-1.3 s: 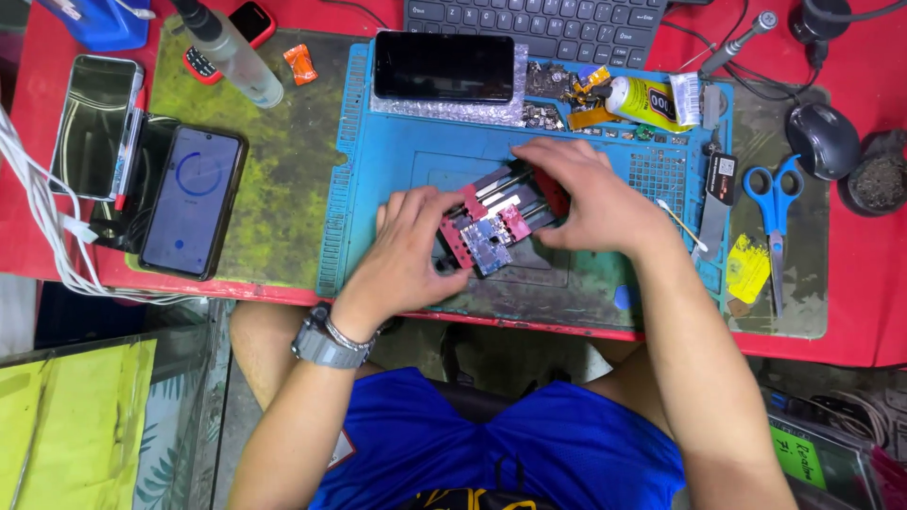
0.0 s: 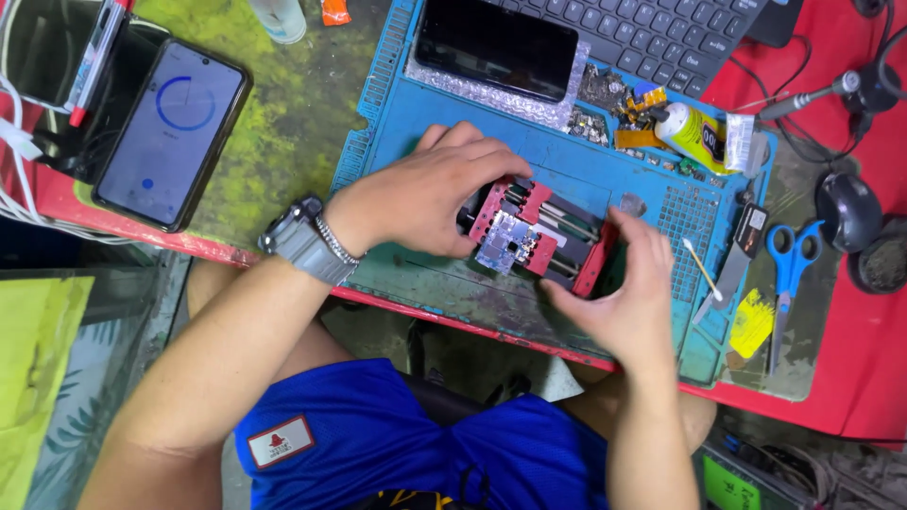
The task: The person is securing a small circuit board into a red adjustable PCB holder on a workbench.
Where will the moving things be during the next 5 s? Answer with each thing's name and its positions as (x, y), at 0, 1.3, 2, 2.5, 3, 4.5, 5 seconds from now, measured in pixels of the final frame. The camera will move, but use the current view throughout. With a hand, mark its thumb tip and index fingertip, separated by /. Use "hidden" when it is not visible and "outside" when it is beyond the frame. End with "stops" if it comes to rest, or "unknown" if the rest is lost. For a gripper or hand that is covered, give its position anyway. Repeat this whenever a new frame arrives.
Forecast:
red PCB holder with circuit board: (539, 237) (536, 208) (595, 234) (645, 200) hidden hidden hidden
left hand: (469, 252)/(523, 178) (538, 279)/(476, 218) (545, 305)/(491, 239) unknown
right hand: (547, 286)/(611, 211) (578, 216)/(554, 122) (664, 289)/(724, 254) outside outside outside outside

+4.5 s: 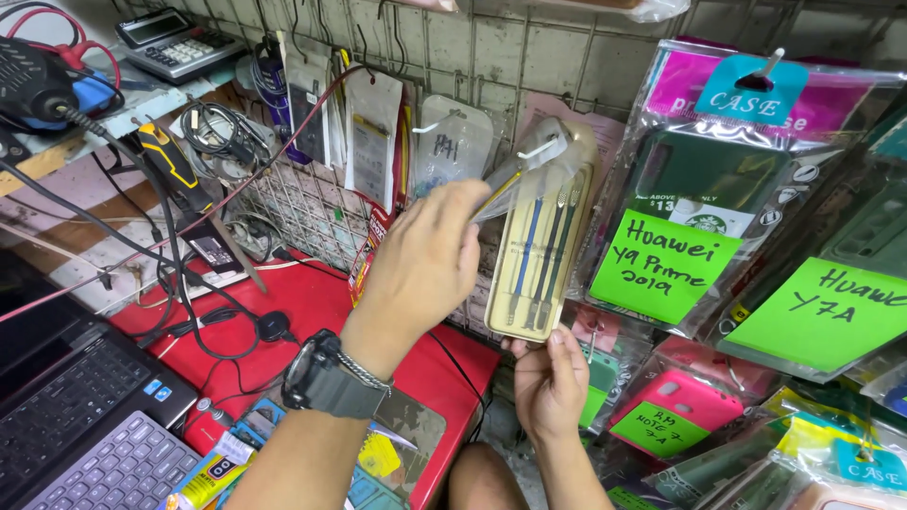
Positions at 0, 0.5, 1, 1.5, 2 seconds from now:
clear packet with yellow-bordered card: (510, 176) (515, 202) stops
left hand: (465, 231)/(484, 191) (536, 349)/(498, 245) (520, 347)/(501, 250) (499, 331)/(492, 254) (496, 332)/(491, 262)
right hand: (553, 336)/(539, 325) (533, 347)/(530, 343) (530, 341)/(523, 343) (548, 332)/(557, 317) (520, 320)/(544, 307)

